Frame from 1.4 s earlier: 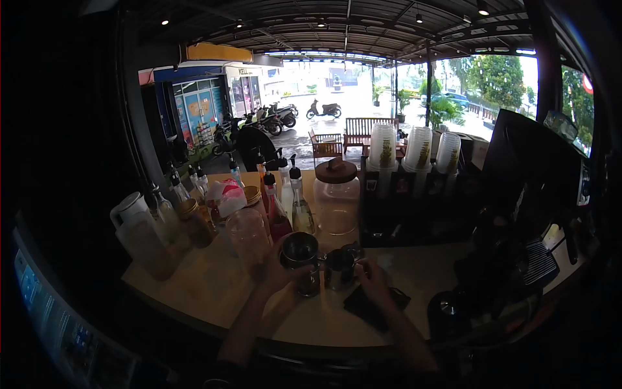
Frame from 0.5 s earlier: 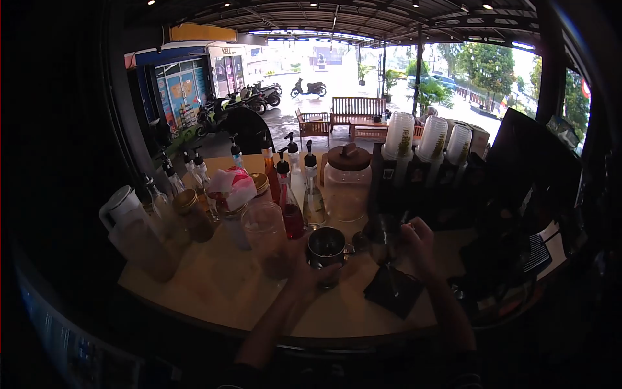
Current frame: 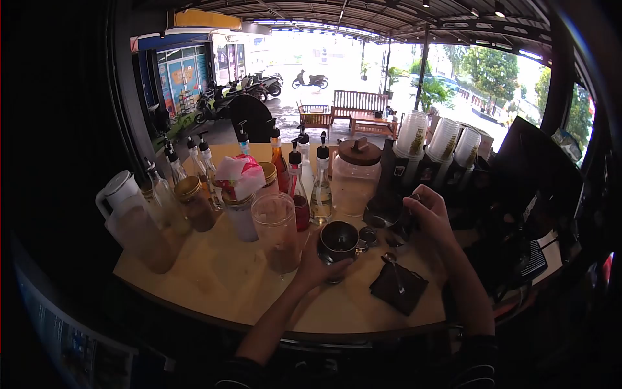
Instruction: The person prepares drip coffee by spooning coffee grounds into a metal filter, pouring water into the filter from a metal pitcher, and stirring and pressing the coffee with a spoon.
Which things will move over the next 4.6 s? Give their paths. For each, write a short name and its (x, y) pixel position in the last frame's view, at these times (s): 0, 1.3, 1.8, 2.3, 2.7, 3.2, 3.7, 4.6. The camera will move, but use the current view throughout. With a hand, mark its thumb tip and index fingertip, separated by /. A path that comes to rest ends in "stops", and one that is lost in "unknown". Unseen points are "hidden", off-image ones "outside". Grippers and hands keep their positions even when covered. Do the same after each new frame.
small metal pitcher: (388, 214) (375, 209) (378, 208) (377, 207) (375, 201) (386, 237) (372, 246) (369, 240)
metal spoon: (395, 271) (395, 271) (395, 271) (395, 271) (395, 271) (395, 271) (399, 264) (405, 252)
right hand: (404, 200)/(411, 202) (384, 192)/(395, 194) (386, 191)/(396, 192) (385, 190)/(396, 191) (383, 186)/(395, 188) (399, 227)/(403, 232) (380, 239)/(384, 246) (417, 265)/(417, 262)

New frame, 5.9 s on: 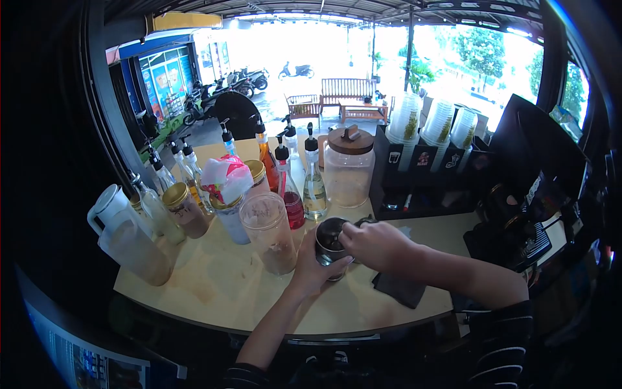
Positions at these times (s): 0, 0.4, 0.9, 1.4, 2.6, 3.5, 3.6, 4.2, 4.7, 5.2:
round metal coffee filter: (332, 240) (331, 241) (335, 240) (335, 241) (338, 240) (336, 219) (333, 218) (332, 218) (334, 221) (328, 220)
metal spoon: (337, 236) (337, 234) (346, 233) (349, 228) hidden hidden hidden (347, 223) (346, 227) (337, 228)
left hand: (350, 260)/(328, 225) (351, 260)/(330, 226) (350, 262)/(331, 225) (350, 262)/(332, 229) (356, 253)/(335, 219) (348, 241)/(333, 195) (348, 241)/(330, 195) (348, 238)/(322, 196) (341, 241)/(328, 198) (346, 241)/(321, 198)
right hand: (359, 248)/(356, 240) (357, 249)/(351, 235) (360, 245)/(354, 235) (360, 242)/(351, 238) (360, 241)/(350, 231) (360, 227)/(354, 212) (356, 229)/(352, 214) (359, 228)/(354, 217) (361, 231)/(356, 218) (356, 231)/(351, 221)

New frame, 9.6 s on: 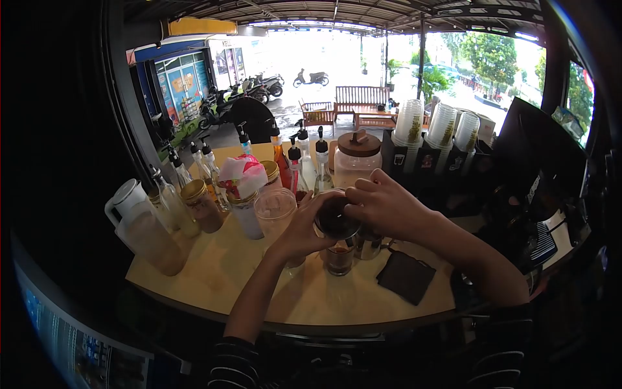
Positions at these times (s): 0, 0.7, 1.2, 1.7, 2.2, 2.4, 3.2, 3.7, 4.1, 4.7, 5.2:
metal spoon: (341, 215) (341, 215) (339, 214) (340, 216) (345, 218) (344, 219) (348, 219) (353, 216) (357, 222) stops
left hand: (337, 240)/(341, 192) (353, 233)/(329, 191) (353, 232)/(327, 194) (344, 237)/(332, 197) (338, 244)/(343, 199) (340, 245)/(341, 199) (355, 232)/(325, 201) (364, 237)/(332, 204) (360, 240)/(333, 204) (361, 241)/(333, 205) (350, 242)/(336, 203)
right hand: (363, 216)/(356, 209) (360, 224)/(354, 212) (355, 223)/(350, 212) (359, 222)/(355, 215) (363, 221)/(359, 214) (362, 220)/(356, 215) (365, 231)/(361, 221) (367, 230)/(364, 219) (372, 229)/(369, 222) (366, 233)/(363, 223) (371, 230)/(368, 224)

